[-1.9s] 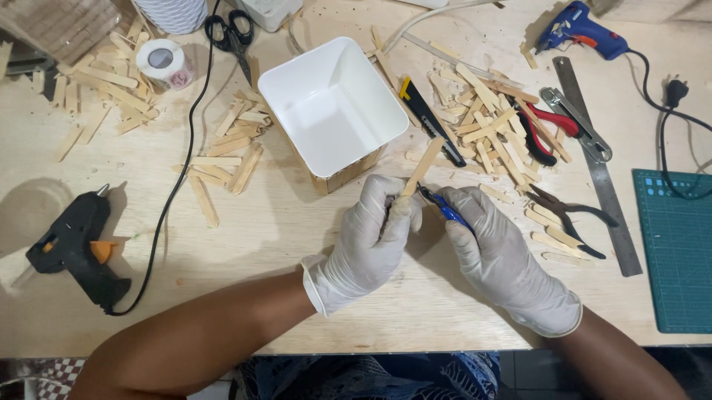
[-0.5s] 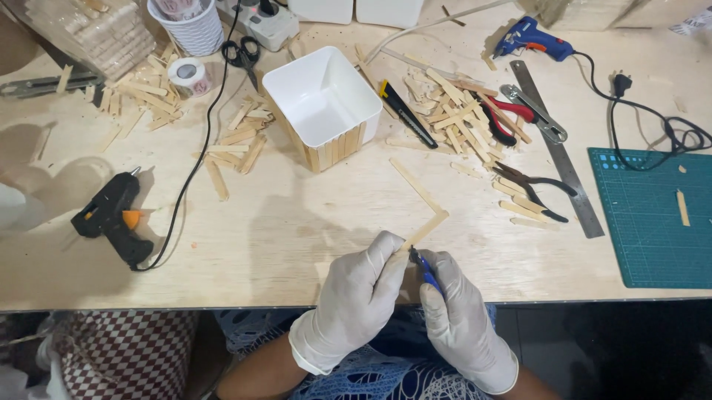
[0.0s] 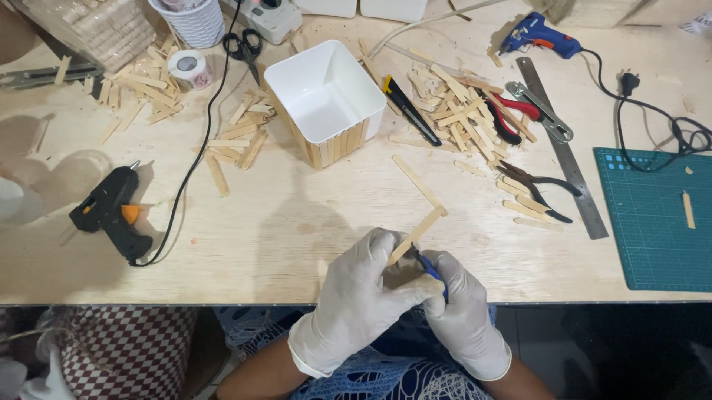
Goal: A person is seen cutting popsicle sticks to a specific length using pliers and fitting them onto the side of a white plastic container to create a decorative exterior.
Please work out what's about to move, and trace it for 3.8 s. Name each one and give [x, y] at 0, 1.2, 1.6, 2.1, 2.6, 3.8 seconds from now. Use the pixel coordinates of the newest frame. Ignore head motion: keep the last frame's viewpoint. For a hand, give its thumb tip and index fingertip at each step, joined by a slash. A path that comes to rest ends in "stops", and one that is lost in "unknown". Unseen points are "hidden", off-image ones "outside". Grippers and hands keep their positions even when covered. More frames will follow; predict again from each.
wooden popsicle stick: [414, 238] [396, 242] [366, 222] [385, 227] [398, 233] [406, 236]
left hand: [439, 285]/[398, 259] [382, 251]/[378, 282] [352, 226]/[381, 255] [377, 231]/[398, 246] [388, 241]/[386, 264] [395, 246]/[392, 264]
right hand: [425, 281]/[421, 262] [405, 293]/[433, 251] [411, 290]/[412, 287] [424, 287]/[426, 271] [424, 279]/[413, 247] [419, 275]/[411, 249]

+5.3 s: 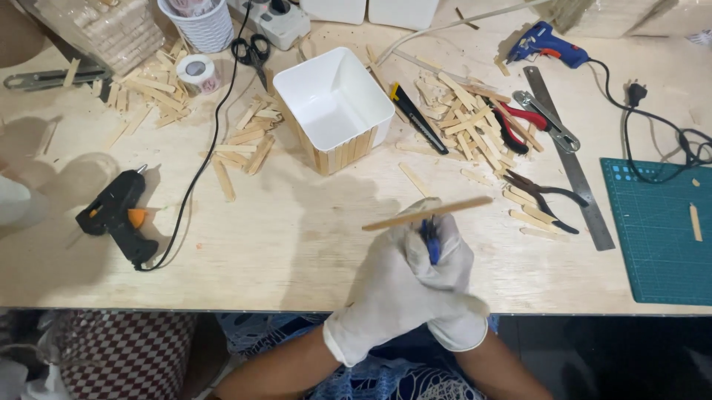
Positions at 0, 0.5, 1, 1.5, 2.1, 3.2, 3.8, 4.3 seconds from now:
blue-handled cutting pliers: [431, 237] [446, 177] [450, 182] [434, 174] [438, 161] stops
wooden popsicle stick: [427, 213] [438, 146] [434, 148] [404, 137] [379, 135] [433, 191] [437, 198] [420, 206]
left hand: [486, 314]/[424, 268] [482, 199]/[460, 199] [487, 220]/[454, 202] [404, 150]/[410, 158] [384, 142]/[393, 151] [417, 197]/[425, 188] [419, 208]/[428, 198] [407, 215]/[416, 209]
right hand: [423, 243]/[434, 221] [419, 237]/[427, 227] [432, 197]/[438, 198] [426, 183]/[449, 178] [438, 172]/[451, 162] [433, 181]/[434, 188] [433, 185]/[433, 194] [430, 198]/[428, 198]

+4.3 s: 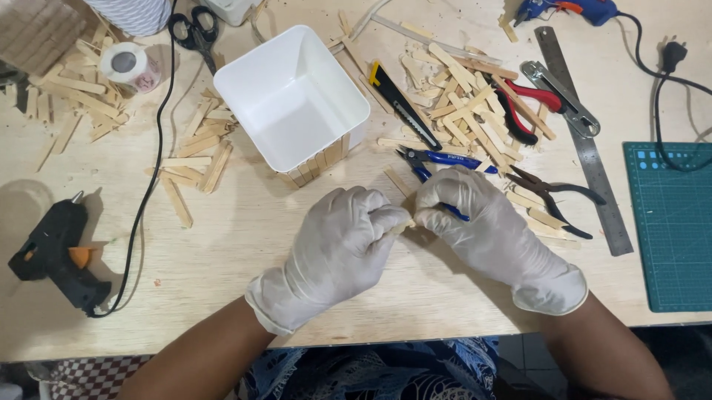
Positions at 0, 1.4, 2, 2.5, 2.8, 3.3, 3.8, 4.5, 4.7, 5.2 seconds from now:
blue-handled cutting pliers: [428, 163] [428, 163] [428, 163] [454, 167] [451, 142] [443, 174] [440, 175] [438, 169] stops
wooden popsicle stick: [403, 223] [396, 226] [372, 163] [379, 160] [401, 131] [400, 135] [403, 154] [401, 152] [400, 149] [401, 144]
left hand: [386, 237]/[397, 227] [393, 231]/[407, 220] [360, 185]/[374, 178] [370, 182]/[383, 165] [397, 154]/[405, 151] [398, 154]/[394, 153] [400, 180]/[393, 172] [397, 172]/[395, 164] [397, 166]/[400, 164] [401, 165]/[396, 163]
right hand: [414, 213]/[411, 213] [409, 207]/[412, 220] [431, 209]/[475, 147] [474, 203]/[454, 188] [455, 172]/[440, 149] [434, 184]/[442, 161] [435, 188]/[431, 152] [432, 182]/[452, 150] [432, 182]/[446, 151] [430, 184]/[450, 161]

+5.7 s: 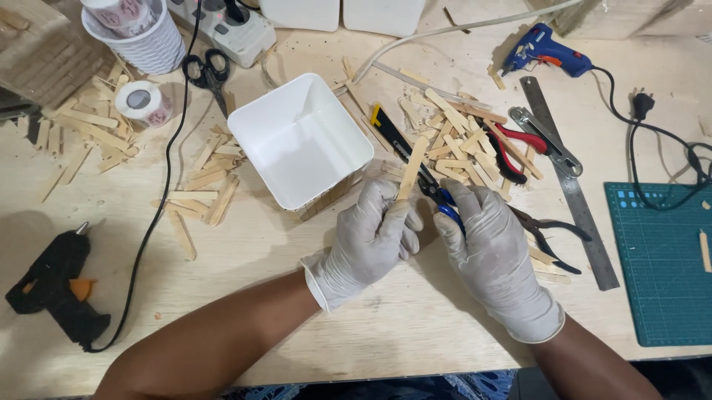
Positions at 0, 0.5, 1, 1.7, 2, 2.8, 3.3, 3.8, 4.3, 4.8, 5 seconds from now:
blue-handled cutting pliers: [444, 202] [439, 210] [438, 212] [438, 217] [433, 224] [438, 221] [442, 223] [441, 211] [432, 206] [444, 214] [422, 229]
wooden popsicle stick: [405, 189] [401, 183] [402, 188] [410, 194] [413, 193] [414, 197] [417, 191] [414, 182] [404, 181] [418, 182] [400, 200]
left hand: [404, 201]/[406, 209] [399, 195]/[401, 206] [402, 203]/[401, 212] [407, 210]/[411, 207] [405, 211]/[415, 207] [408, 214]/[418, 211] [477, 272]/[462, 220] [469, 229]/[435, 205] [442, 219]/[430, 205] [434, 249]/[374, 193] [397, 208]/[401, 202]
right hand: [436, 215]/[446, 181] [428, 223]/[449, 196] [428, 220]/[449, 189] [438, 223]/[435, 211] [443, 222]/[425, 232] [436, 227]/[434, 216] [437, 232]/[427, 218] [432, 211]/[422, 208] [423, 217]/[424, 205] [425, 220]/[431, 197] [407, 238]/[409, 205]

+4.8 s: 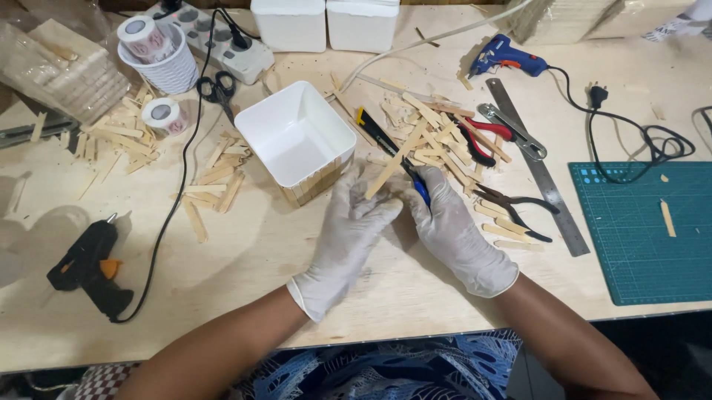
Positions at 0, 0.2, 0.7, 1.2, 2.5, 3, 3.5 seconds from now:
blue-handled cutting pliers: [419, 186] [402, 199] [407, 198] [401, 208] [404, 216] stops
wooden popsicle stick: [396, 160] [380, 174] [370, 172] [356, 165] [384, 209] [379, 205] [377, 204]
left hand: [405, 200]/[358, 168] [377, 180]/[382, 176] [364, 180]/[367, 187] [352, 171]/[353, 174] [383, 208]/[395, 194] [381, 204]/[389, 193] [384, 205]/[385, 204]
right hand: [404, 192]/[408, 174] [389, 208]/[390, 181] [409, 215]/[407, 190] [407, 217]/[410, 208] [397, 200]/[396, 198] [406, 202]/[402, 200] [406, 203]/[403, 204]

